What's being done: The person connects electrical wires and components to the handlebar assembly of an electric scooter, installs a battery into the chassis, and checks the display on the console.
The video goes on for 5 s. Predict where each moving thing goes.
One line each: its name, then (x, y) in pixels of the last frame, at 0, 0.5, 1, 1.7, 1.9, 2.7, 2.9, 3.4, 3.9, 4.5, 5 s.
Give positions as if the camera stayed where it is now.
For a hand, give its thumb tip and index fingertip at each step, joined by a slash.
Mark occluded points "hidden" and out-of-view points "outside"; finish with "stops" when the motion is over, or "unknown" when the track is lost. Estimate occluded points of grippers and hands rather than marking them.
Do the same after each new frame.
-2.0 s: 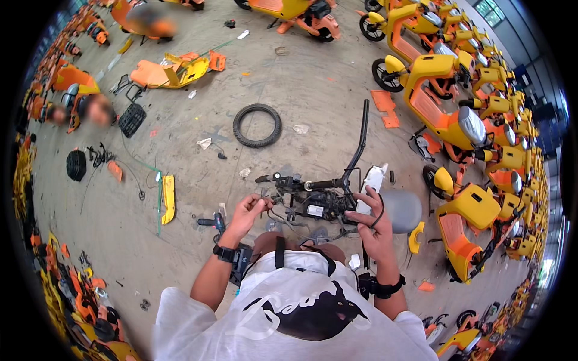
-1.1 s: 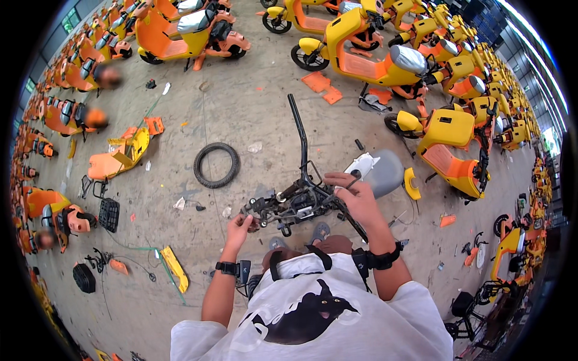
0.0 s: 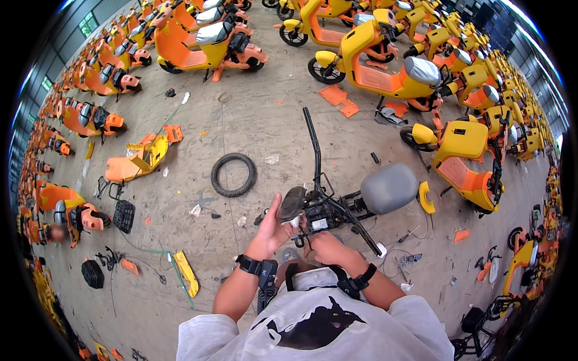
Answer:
black oval display console with white bracket: (292, 205) (299, 215) (326, 209) (311, 201) (310, 199) (321, 178) (327, 180) (324, 187) stops
left hand: (280, 199)/(297, 203) (294, 209)/(294, 207) (318, 225)/(321, 218) (316, 188)/(317, 192) (313, 190)/(313, 196) (321, 193)/(315, 185) (318, 198)/(314, 194) (310, 184)/(311, 185) (315, 192)/(316, 190) (322, 187)/(317, 184) (311, 182)/(312, 187)
right hand: (315, 251)/(309, 253) (315, 230)/(314, 219) (340, 219)/(331, 216) (355, 200)/(348, 201) (342, 187)/(337, 188) (325, 181)/(319, 184) (331, 175)/(325, 178) (331, 187)/(331, 179) (330, 194)/(334, 176) (329, 196)/(334, 175) (331, 193)/(332, 189)

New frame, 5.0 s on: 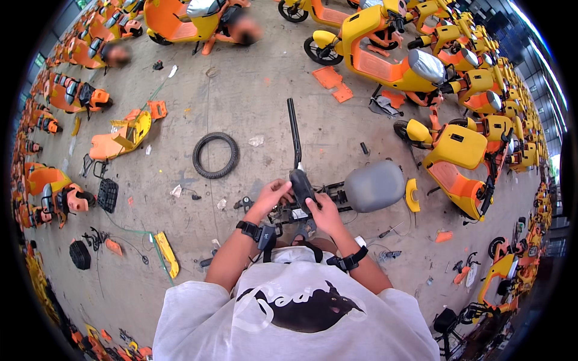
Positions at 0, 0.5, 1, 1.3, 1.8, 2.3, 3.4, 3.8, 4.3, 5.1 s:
black scooter handlebar: (299, 178) (299, 178) (299, 178) (299, 189) (304, 200) (306, 198) (301, 200) stops
left hand: (289, 184)/(291, 188) (278, 204)/(278, 194) (272, 204)/(272, 200) (218, 211)/(216, 217) (243, 305)/(241, 306) (258, 325)/(259, 327) (240, 280)/(239, 280) (248, 310)/(245, 310) (249, 317)/(247, 317) (279, 326)/(276, 327)
right hand: (309, 200)/(311, 195) (310, 199)/(321, 181) (340, 210)/(347, 198) (343, 243)/(343, 239) (333, 257)/(334, 259) (338, 227)/(331, 230) (369, 315)/(369, 312) (363, 311)/(359, 310) (372, 286)/(369, 285) (336, 239)/(338, 236)

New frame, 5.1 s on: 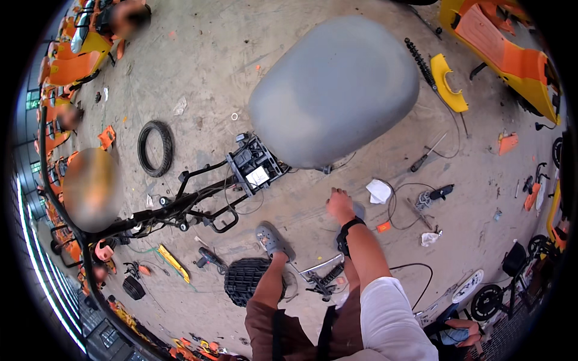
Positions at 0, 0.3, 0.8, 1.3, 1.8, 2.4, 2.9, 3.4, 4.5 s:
black throttle grip with cable: (326, 169) (322, 199) (304, 311) outside outside (105, 326) (88, 297) (52, 237) hidden
left hand: (237, 357)/(237, 356) outside (240, 360)/(237, 354) outside outside (118, 338)/(108, 323) (99, 309)/(99, 300) (59, 250)/(57, 237) unknown
right hand: (329, 200)/(333, 193) (327, 181)/(331, 170) (310, 324)/(302, 297) outside outside (112, 332)/(113, 317) (96, 304)/(97, 294) (54, 244)/(59, 232) (42, 105)/(53, 101)

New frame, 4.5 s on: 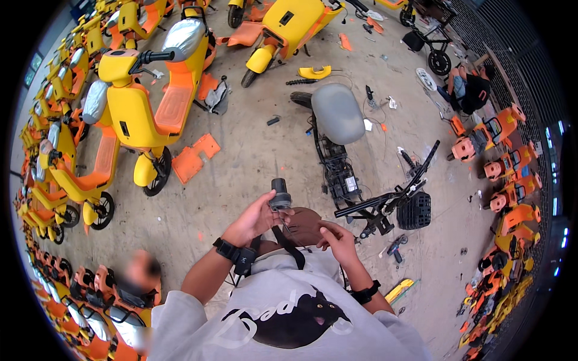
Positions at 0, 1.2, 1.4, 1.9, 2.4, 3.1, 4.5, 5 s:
black throttle grip with cable: (280, 195) (321, 218) (322, 219) (325, 211) (341, 210) (369, 198) (359, 196) (359, 195)
black scooter handlebar: (400, 192) (400, 192) (400, 192) (400, 192) (400, 192) (407, 191) (392, 188) (385, 186)
left hand: (273, 191)/(287, 201) (322, 224)/(325, 218) (327, 221)/(327, 220) (328, 213)/(328, 210) (344, 210)/(338, 213) (371, 207)/(363, 205) (361, 207)/(354, 200) (358, 208)/(349, 202)
right hand: (323, 229)/(320, 223) (337, 250)/(340, 249) (341, 248)/(343, 245) (351, 247)/(349, 246) (366, 240)/(359, 243) (390, 235)/(386, 234) (379, 238)/(378, 237) (385, 241)/(382, 241)

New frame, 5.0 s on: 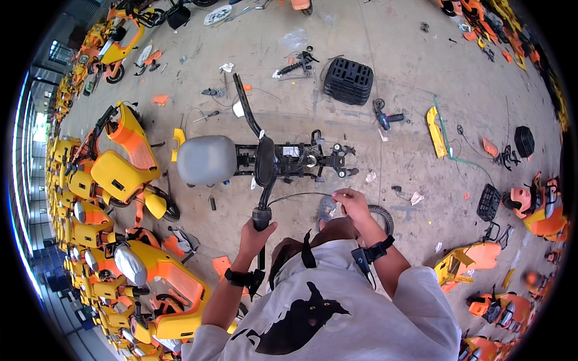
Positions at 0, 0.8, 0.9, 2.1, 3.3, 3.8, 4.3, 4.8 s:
black scooter handlebar: (268, 171) (267, 154) stops
left hand: (274, 224)/(266, 228) (270, 217)/(275, 219) (271, 217)/(273, 217) (325, 194)/(325, 195) (328, 170)/(332, 171) (321, 162)/(323, 162) (313, 155)/(315, 156) (315, 154)/(318, 157)
right hand: (335, 195)/(334, 196) (319, 220)/(318, 218) (319, 223)/(317, 222) (336, 193)/(334, 194) (325, 145)/(327, 147) (327, 135)/(329, 138) (321, 137)/(322, 139) (323, 141)/(322, 142)

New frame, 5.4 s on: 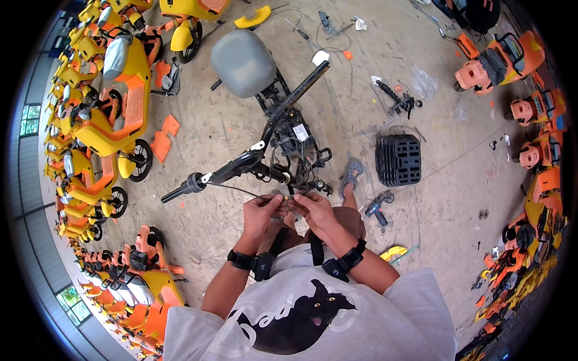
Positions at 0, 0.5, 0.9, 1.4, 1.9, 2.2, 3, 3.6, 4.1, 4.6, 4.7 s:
left hand: (279, 197)/(281, 197) (279, 196)/(281, 198) (275, 205)/(279, 202) (262, 201)/(270, 207) (269, 205)/(276, 202) (270, 208)/(274, 200) (269, 210)/(271, 203) (276, 209)/(279, 205) (279, 201)/(282, 212) (280, 195)/(279, 209) (282, 190)/(282, 203)
right hand: (299, 197)/(297, 195) (298, 197)/(296, 196) (295, 199)/(290, 197) (297, 200)/(291, 197) (297, 200)/(291, 197) (297, 200)/(292, 200) (289, 202)/(285, 204) (293, 203)/(289, 204) (295, 191)/(292, 197) (291, 178)/(297, 195) (291, 175)/(299, 193)

